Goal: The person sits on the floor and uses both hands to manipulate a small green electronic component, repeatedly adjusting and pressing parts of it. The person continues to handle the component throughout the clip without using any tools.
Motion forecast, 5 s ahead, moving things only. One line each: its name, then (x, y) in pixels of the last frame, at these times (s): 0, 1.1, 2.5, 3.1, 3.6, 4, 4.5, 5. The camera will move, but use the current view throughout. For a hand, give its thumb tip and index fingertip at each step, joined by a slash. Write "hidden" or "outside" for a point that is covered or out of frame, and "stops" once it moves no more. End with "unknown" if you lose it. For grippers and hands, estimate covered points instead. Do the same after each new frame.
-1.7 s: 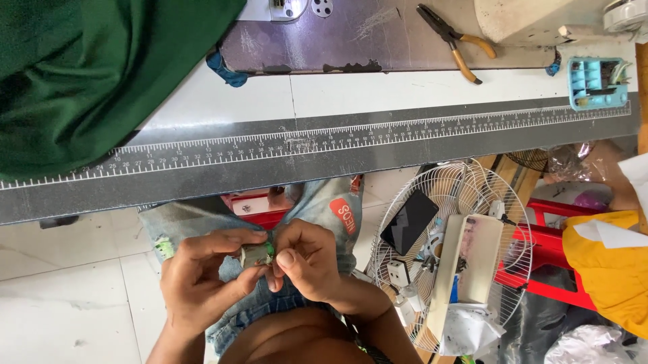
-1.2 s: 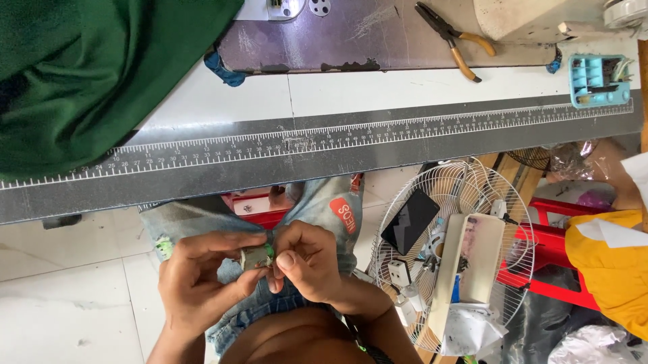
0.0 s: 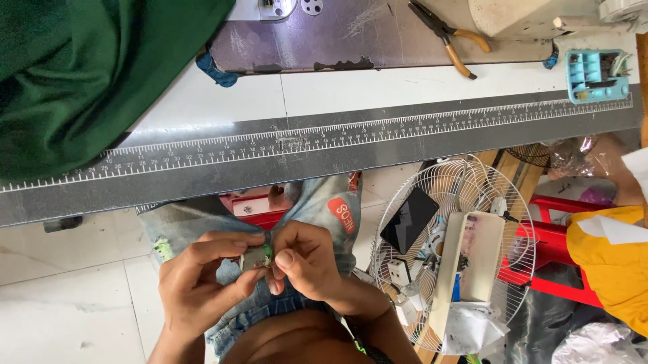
right hand: (280, 257)/(276, 262) (279, 256)/(277, 261) (276, 260)/(275, 263) (271, 264)/(269, 268) (270, 269)/(268, 268) stops

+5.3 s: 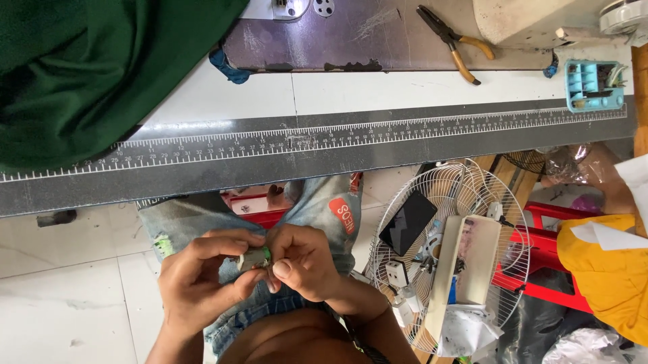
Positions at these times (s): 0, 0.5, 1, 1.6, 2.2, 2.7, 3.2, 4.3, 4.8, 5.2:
small metal motor with green circuit board: (254, 259) (255, 259) (253, 259) (252, 260) (252, 259) (256, 251) (260, 245) (257, 255) stops
left hand: (260, 278)/(241, 254) (259, 277)/(243, 251) (260, 274)/(241, 251) (260, 276)/(241, 252) (258, 274)/(240, 251) (265, 261)/(245, 243) (259, 255)/(256, 242) (262, 270)/(252, 243) (261, 271)/(252, 244) (261, 268)/(247, 242)
right hand: (275, 265)/(276, 268) (276, 265)/(277, 268) (274, 266)/(274, 270) (274, 266)/(274, 267) (271, 269)/(272, 269) (279, 249)/(272, 242) (270, 243)/(266, 234) (281, 269)/(295, 260) (285, 268)/(299, 264) (284, 270)/(284, 255)

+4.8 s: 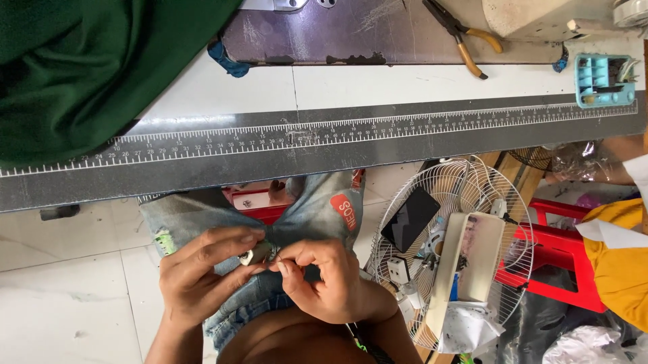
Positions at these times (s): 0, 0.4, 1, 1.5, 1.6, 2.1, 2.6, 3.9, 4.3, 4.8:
right hand: (285, 267)/(299, 263) (284, 269)/(285, 254) (296, 273)/(292, 257) (291, 266)/(302, 258) (292, 266)/(305, 259) (291, 272)/(309, 259) (294, 269)/(312, 259) (291, 266)/(308, 258) (291, 268)/(307, 260) (289, 265)/(295, 256)

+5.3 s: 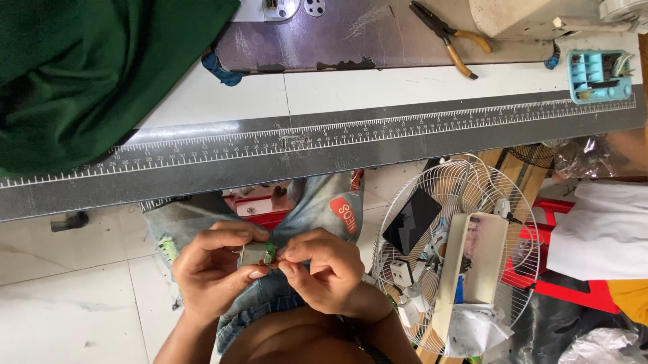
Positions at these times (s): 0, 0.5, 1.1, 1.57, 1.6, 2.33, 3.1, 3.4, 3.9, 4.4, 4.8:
right hand: (284, 264)/(289, 255) (285, 262)/(279, 251) stops

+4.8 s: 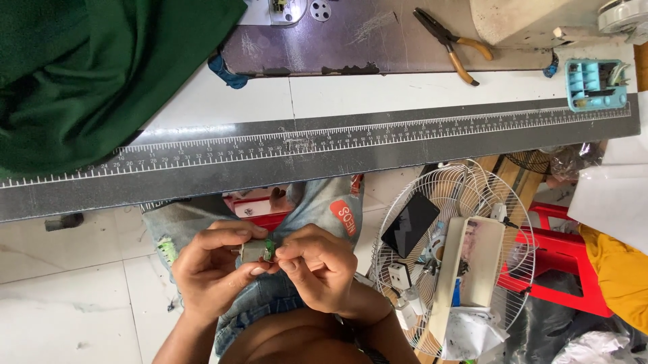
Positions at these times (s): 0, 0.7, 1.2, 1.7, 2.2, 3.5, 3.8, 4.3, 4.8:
right hand: (286, 259)/(282, 254) (290, 256)/(284, 251) (285, 255)/(282, 250) (284, 260)/(280, 253) (282, 258)/(280, 253) (273, 272)/(275, 249) (275, 266)/(277, 260) (278, 263)/(277, 256) (274, 259)/(276, 258)

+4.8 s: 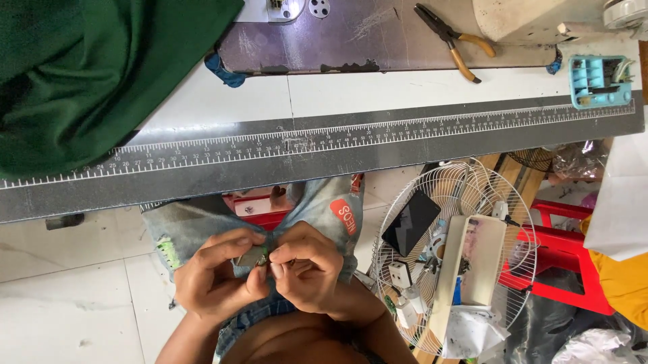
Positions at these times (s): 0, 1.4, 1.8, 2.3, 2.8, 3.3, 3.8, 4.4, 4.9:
left hand: (265, 266)/(246, 247) (266, 273)/(235, 233) (263, 274)/(221, 252) (261, 275)/(211, 261) (255, 274)/(209, 254) (261, 278)/(205, 239) (258, 279)/(209, 234) (251, 272)/(205, 238) (265, 271)/(264, 268)

